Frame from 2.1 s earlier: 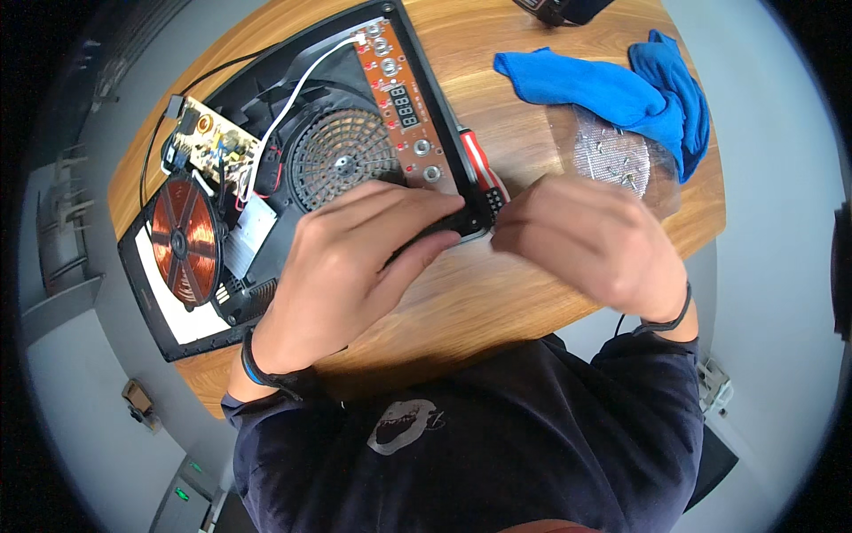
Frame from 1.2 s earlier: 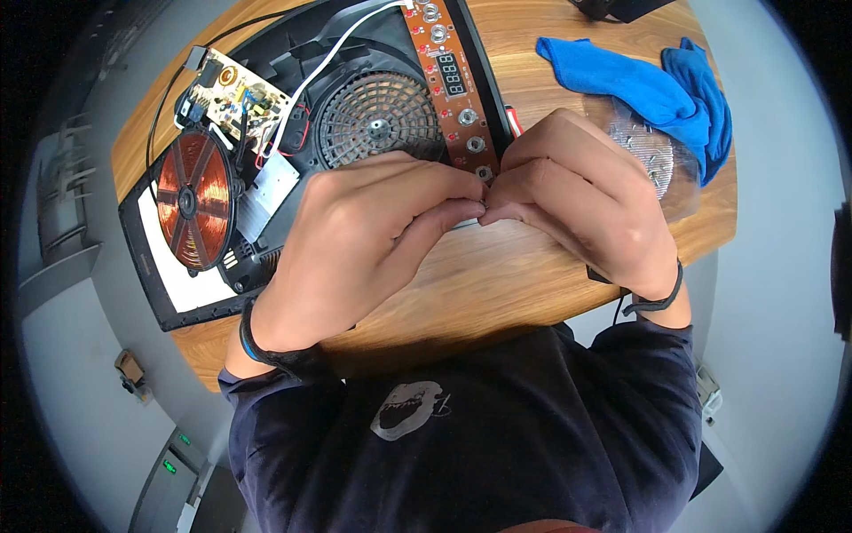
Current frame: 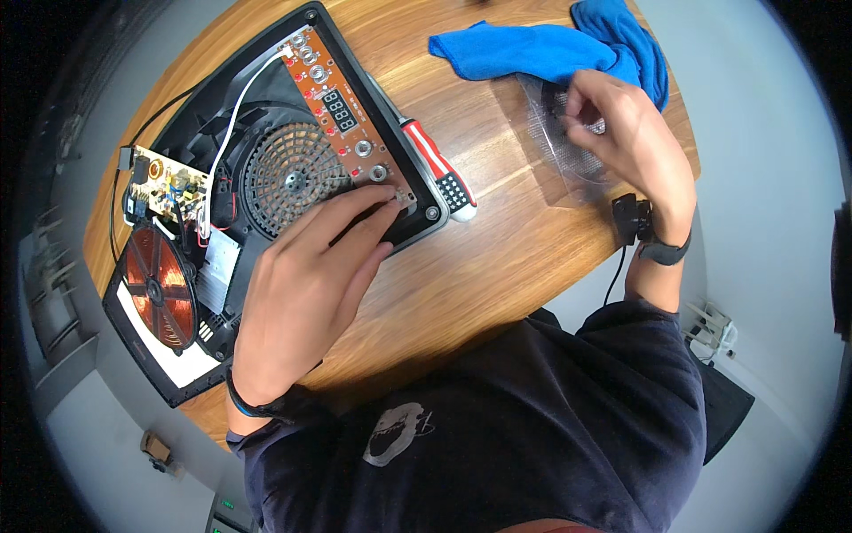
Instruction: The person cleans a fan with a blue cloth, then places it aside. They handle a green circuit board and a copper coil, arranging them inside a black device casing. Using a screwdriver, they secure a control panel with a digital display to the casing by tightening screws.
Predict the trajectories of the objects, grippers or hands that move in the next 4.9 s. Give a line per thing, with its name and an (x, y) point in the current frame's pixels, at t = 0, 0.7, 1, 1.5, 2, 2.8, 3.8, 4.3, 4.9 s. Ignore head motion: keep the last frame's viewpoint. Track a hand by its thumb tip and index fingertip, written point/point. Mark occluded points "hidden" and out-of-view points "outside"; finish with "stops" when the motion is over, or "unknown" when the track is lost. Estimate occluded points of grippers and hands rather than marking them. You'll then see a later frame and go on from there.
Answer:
stars-and-stripes screwdriver: (423, 145) (423, 145) (423, 145) (423, 145) (423, 145) (423, 145) (383, 96) (460, 179) (442, 171)
small metal screw: hidden hidden hidden (384, 210) (376, 218) hidden hidden (303, 177) (303, 185)
left hand: (374, 254)/(389, 206) (381, 257)/(389, 211) (385, 258)/(392, 217) (372, 232)/(372, 202) (358, 227)/(354, 210) (310, 217)/(293, 218) (331, 202)/(322, 188) (295, 188)/(261, 182) (297, 193)/(264, 181)
right hand: (573, 125)/(578, 110) (536, 109)/(538, 98) (546, 106)/(548, 99) (417, 230)/(394, 211) (393, 225)/(381, 204) (460, 118)/(469, 87) (414, 96)/(411, 75) (491, 167)/(460, 108) (486, 158)/(449, 105)

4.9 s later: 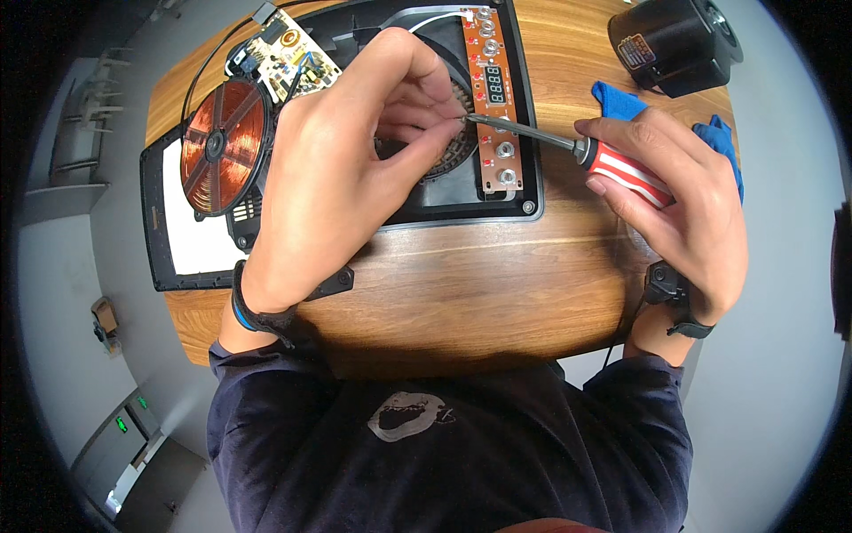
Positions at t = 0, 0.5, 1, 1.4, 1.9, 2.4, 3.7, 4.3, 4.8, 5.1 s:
stars-and-stripes screwdriver: (606, 160) (603, 161) (599, 164) (594, 169) (595, 166) (651, 182) (613, 207) (564, 184) (573, 178) (553, 187)
small metal screw: (463, 117) (462, 115) (462, 118) (465, 130) (460, 127) (539, 134) (518, 188) (500, 193) (498, 185) (481, 187)
left hand: (447, 123)/(438, 91) (449, 123)/(436, 91) (448, 125)/(436, 91) (446, 133)/(451, 102) (448, 135)/(453, 102) (469, 195)/(500, 172) (453, 205)/(514, 179) (455, 202)/(494, 183) (452, 208)/(503, 179) (456, 210)/(500, 182)
right hand: (602, 183)/(597, 128) (603, 185)/(598, 132) (604, 188)/(594, 135) (597, 191)/(590, 140) (596, 191)/(589, 138) (651, 206)/(653, 162) (652, 226)/(629, 183) (611, 218)/(622, 165) (625, 188)/(630, 115) (619, 252)/(628, 179)

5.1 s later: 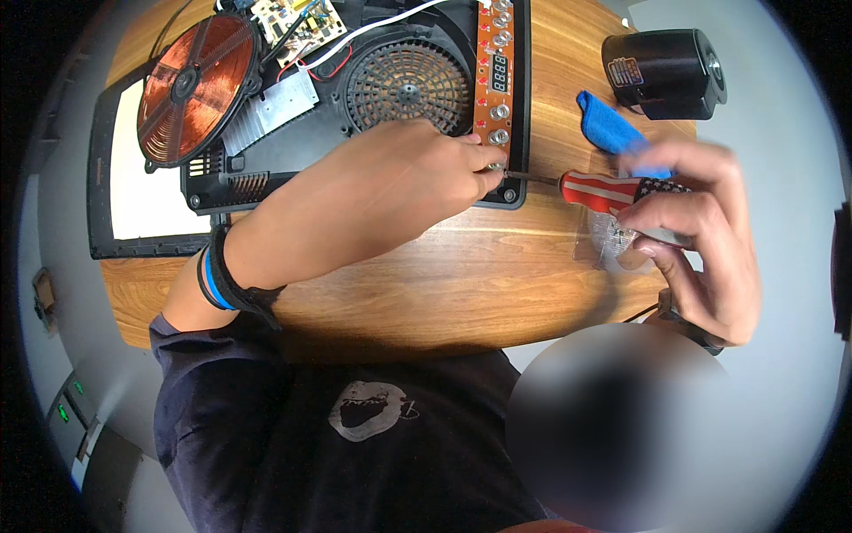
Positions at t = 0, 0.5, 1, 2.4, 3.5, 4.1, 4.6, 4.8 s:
stars-and-stripes screwdriver: (591, 189) (600, 172) (593, 175) (585, 174) (528, 153) stops
left hand: (436, 191)/(483, 169) (435, 186)/(471, 163) (443, 188)/(474, 165) (446, 189)/(473, 163) (434, 191)/(478, 166) (431, 188)/(470, 162) (427, 189)/(462, 165) (425, 190)/(460, 165)
right hand: (618, 254)/(634, 191) (635, 178)/(647, 149) (615, 214)/(640, 147) (591, 223)/(646, 152) (558, 215)/(570, 194) (606, 225)/(613, 209) (622, 218)/(622, 205) (620, 220)/(619, 205)

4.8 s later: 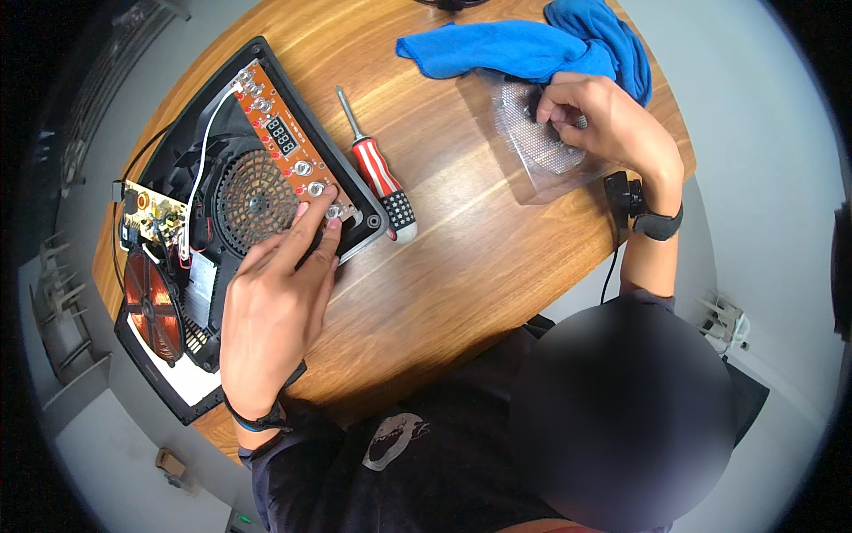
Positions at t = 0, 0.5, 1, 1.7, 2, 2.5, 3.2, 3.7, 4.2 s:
stars-and-stripes screwdriver: (370, 161) (370, 161) (370, 161) (370, 161) (370, 161) (370, 161) (370, 161) (370, 161) (392, 154)
small metal screw: hidden hidden hidden hidden (457, 161) (312, 210) (322, 226) (319, 223) (323, 233)
left hand: (323, 264)/(332, 224) (323, 263)/(333, 223) (329, 261)/(328, 229) (323, 252)/(317, 238) (320, 247)/(310, 224) (305, 228)/(293, 190) (314, 230)/(302, 195) (313, 231)/(307, 214) (320, 234)/(308, 218)
right hand: (559, 122)/(544, 110) (562, 127)/(555, 113) (565, 123)/(562, 109) (574, 128)/(574, 116) (479, 165)/(474, 147) (329, 214)/(316, 189) (337, 218)/(323, 208) (354, 167)/(336, 144) (406, 162)/(394, 134)

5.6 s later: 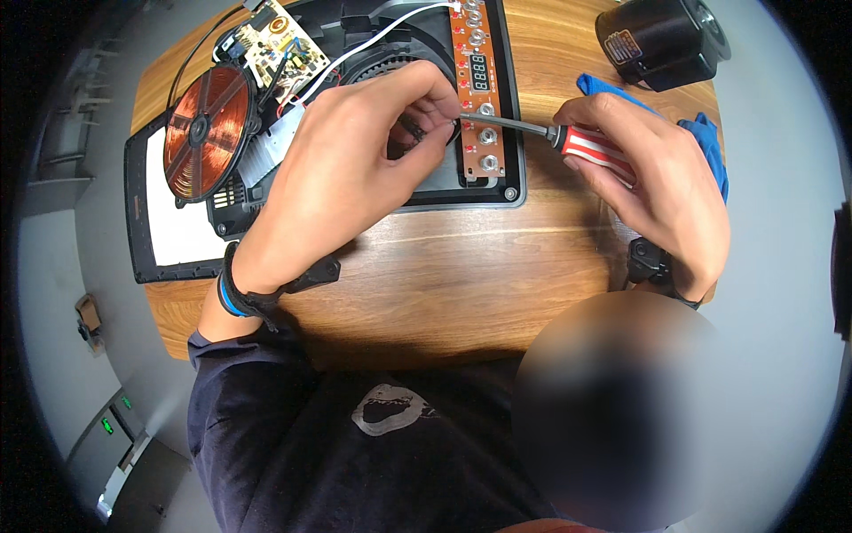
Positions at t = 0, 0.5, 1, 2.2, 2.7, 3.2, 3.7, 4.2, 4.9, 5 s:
stars-and-stripes screwdriver: (579, 141) (583, 146) (578, 150) (571, 163) (569, 165) (598, 173) (584, 183) (568, 181) (525, 156) (523, 166)
small metal screw: (458, 116) (455, 120) (457, 134) (458, 153) (456, 155) (477, 154) (472, 172) (471, 173) (443, 174) (441, 176)
left hand: (445, 129)/(441, 114) (441, 129)/(435, 116) (441, 137)/(437, 123) (449, 158)/(435, 140) (446, 164)/(435, 142) (434, 219)/(460, 182) (413, 232)/(457, 184) (417, 222)/(460, 175) stops
right hand: (589, 162)/(578, 120) (596, 170)/(580, 126) (596, 173)/(579, 130) (585, 178)/(577, 145) (589, 184)/(573, 143) (623, 197)/(599, 153) (618, 199)/(591, 167) (613, 205)/(578, 166) (554, 209)/(579, 100) (563, 240)/(577, 125)

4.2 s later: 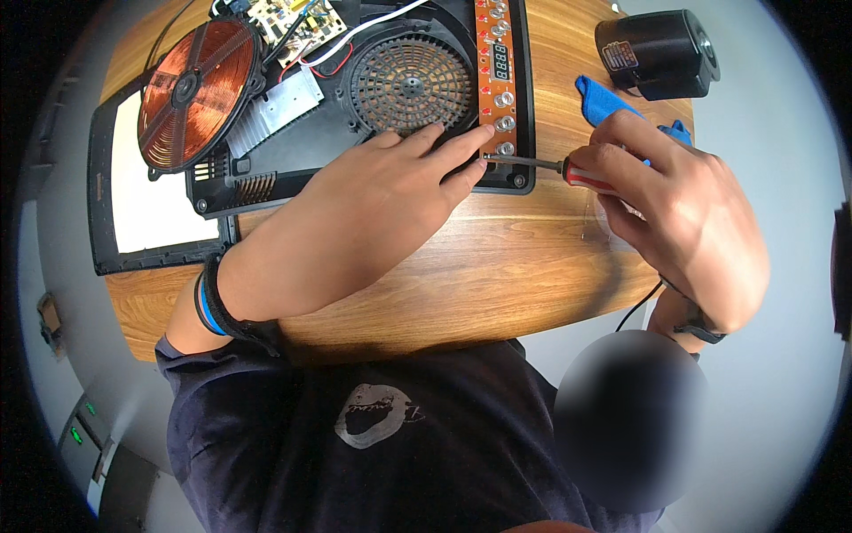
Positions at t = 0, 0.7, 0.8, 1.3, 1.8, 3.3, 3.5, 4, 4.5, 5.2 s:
stars-and-stripes screwdriver: (582, 173) (569, 148) (568, 157) (565, 157) (576, 150) (565, 141) (575, 144) (567, 150) (575, 139) (593, 147)
right hand: (617, 197)/(595, 160) (588, 198)/(618, 106) (597, 226)/(618, 127) (609, 197)/(628, 119) (611, 158)/(625, 102) (593, 203)/(611, 111) (608, 176)/(619, 122) (598, 196)/(620, 136) (601, 149)/(637, 95) (629, 184)/(685, 128)

